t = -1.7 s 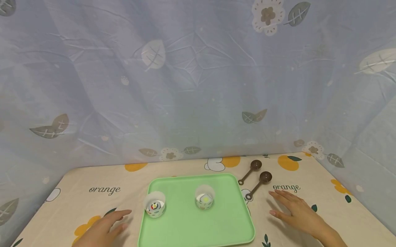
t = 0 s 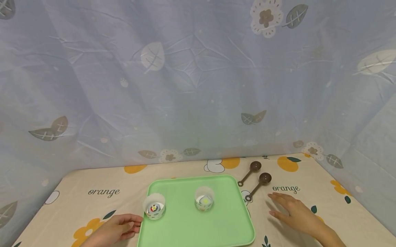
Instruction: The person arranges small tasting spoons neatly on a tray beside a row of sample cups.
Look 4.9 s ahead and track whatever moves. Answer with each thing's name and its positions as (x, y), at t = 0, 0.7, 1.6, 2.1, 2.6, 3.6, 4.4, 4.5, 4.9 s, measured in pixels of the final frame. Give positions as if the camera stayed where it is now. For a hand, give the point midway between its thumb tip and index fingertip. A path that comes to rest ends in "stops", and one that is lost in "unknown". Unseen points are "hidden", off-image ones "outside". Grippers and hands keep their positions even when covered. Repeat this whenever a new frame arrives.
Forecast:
right hand: (259, 200) (257, 191) (256, 180) (254, 180) stops

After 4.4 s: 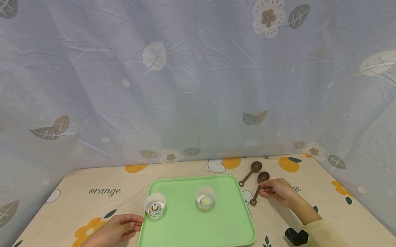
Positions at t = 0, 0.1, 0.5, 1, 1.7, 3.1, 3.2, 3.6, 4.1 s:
brown plastic spoon: (259, 188) (259, 187) (259, 187) (255, 187) (245, 186) (220, 191) (218, 191) (209, 194) (201, 198)
right hand: (252, 181) (253, 181) (252, 180) (248, 179) (239, 178) (215, 183) (212, 184) (204, 187) (196, 190)

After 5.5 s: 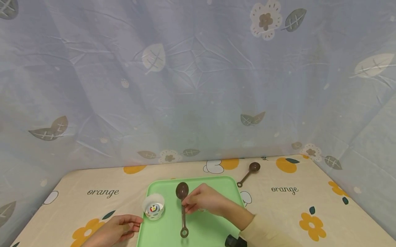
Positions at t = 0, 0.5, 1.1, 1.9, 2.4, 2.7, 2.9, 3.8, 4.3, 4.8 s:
brown plastic spoon: (183, 209) (181, 212) (180, 218) stops
right hand: (178, 199) (176, 204) (176, 211) (175, 214) (177, 215) (179, 215) (180, 214) (190, 202) (198, 193) (204, 186)

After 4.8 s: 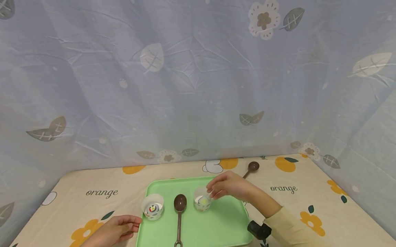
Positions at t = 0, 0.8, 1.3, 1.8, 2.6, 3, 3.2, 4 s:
right hand: (203, 186) (217, 175) (226, 171) (231, 168) (236, 165) (239, 164) (240, 165) (242, 169)

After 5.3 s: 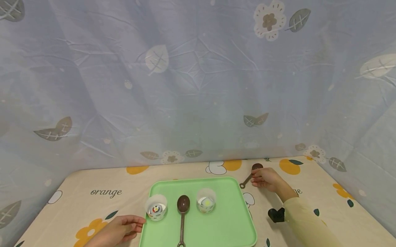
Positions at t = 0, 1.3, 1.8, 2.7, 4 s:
brown plastic spoon: (251, 176) (253, 176) (254, 175) (247, 179) (237, 192)
right hand: (245, 172) (247, 171) (248, 169) (242, 173) (232, 184)

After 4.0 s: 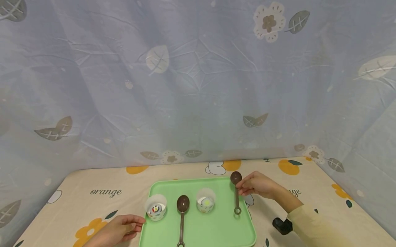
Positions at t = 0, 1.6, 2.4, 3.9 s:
brown plastic spoon: (237, 191) (230, 210) (230, 216) (232, 217)
right hand: (232, 184) (225, 201) (225, 207) (227, 207)

